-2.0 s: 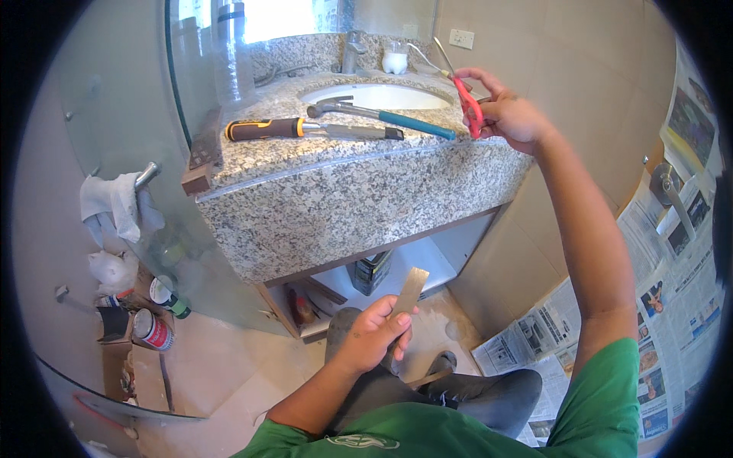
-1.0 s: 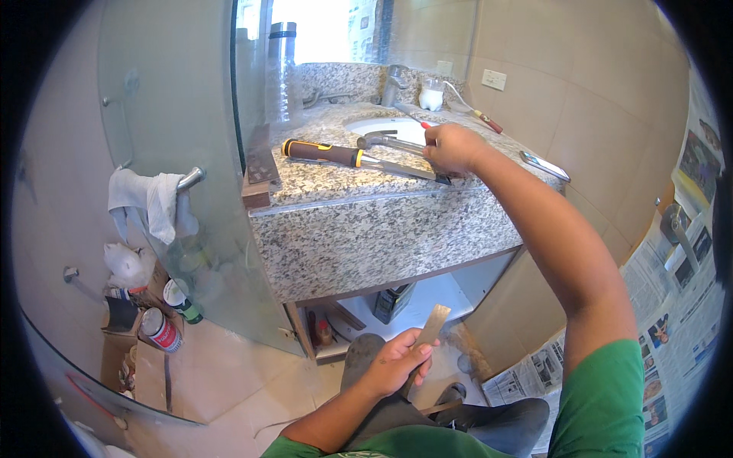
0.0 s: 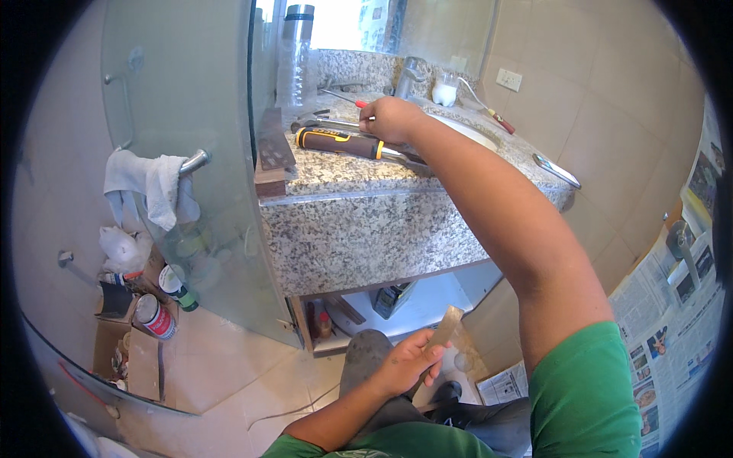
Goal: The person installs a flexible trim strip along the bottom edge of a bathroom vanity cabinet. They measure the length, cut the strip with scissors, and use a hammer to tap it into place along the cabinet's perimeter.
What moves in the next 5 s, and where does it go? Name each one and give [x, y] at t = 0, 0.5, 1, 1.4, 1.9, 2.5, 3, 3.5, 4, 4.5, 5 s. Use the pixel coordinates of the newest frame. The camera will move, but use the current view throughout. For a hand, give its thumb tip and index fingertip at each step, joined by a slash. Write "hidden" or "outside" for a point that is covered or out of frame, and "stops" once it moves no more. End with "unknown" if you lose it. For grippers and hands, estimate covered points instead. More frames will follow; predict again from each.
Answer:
red-handled scissors: [356, 103] [346, 113] [498, 214] [586, 299] [535, 385] [555, 353] [561, 347] [550, 343] [544, 342] stops
flexible wood-grain trim strip: [436, 343] [440, 345] [441, 338] [521, 319] [549, 328] [556, 297] [561, 311] [557, 312] stops
left hand: [440, 347]/[449, 345] [443, 347]/[451, 347] [456, 343]/[461, 343] [522, 327]/[513, 328] [552, 337]/[536, 336] [566, 312]/[554, 308] [571, 327]/[560, 321] [569, 327]/[560, 321] [564, 327]/[553, 323] stops
right hand: [361, 127]/[367, 123] [355, 152]/[363, 140] [425, 118]/[425, 95] [593, 325]/[594, 286] [544, 395]/[528, 364] [553, 393]/[531, 347] [551, 389]/[537, 344] [534, 380]/[531, 342] [523, 372]/[527, 345] [523, 374]/[526, 347] [522, 375]/[524, 350]

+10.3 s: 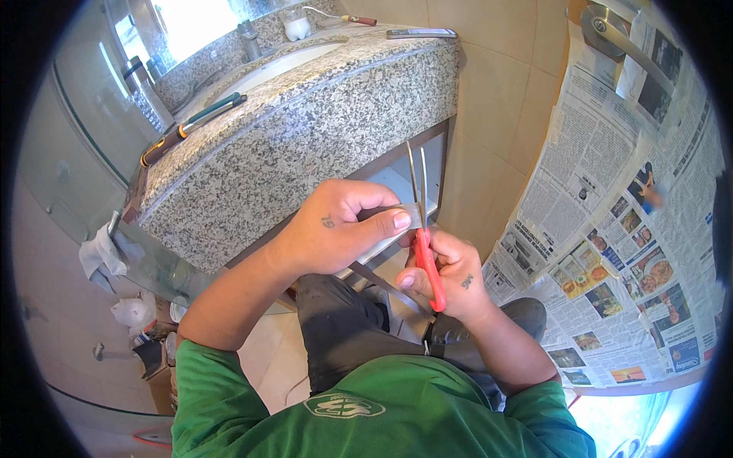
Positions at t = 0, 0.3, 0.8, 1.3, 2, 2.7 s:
red-handled scissors: [423, 235] [424, 231] [434, 231] [442, 232] [457, 232] [471, 236]
flexible wood-grain trim strip: [381, 211] [384, 206] [395, 206] [405, 205] [426, 207] [427, 185]
left hand: [403, 223]/[394, 226] [409, 213]/[397, 225] [419, 218]/[407, 223] [427, 219]/[417, 223] [451, 220]/[433, 227] [444, 192]/[431, 194]
right hand: [395, 280]/[401, 243] [394, 276]/[402, 240] [402, 278]/[412, 235] [412, 276]/[417, 236] [426, 272]/[433, 231] [444, 256]/[448, 242]

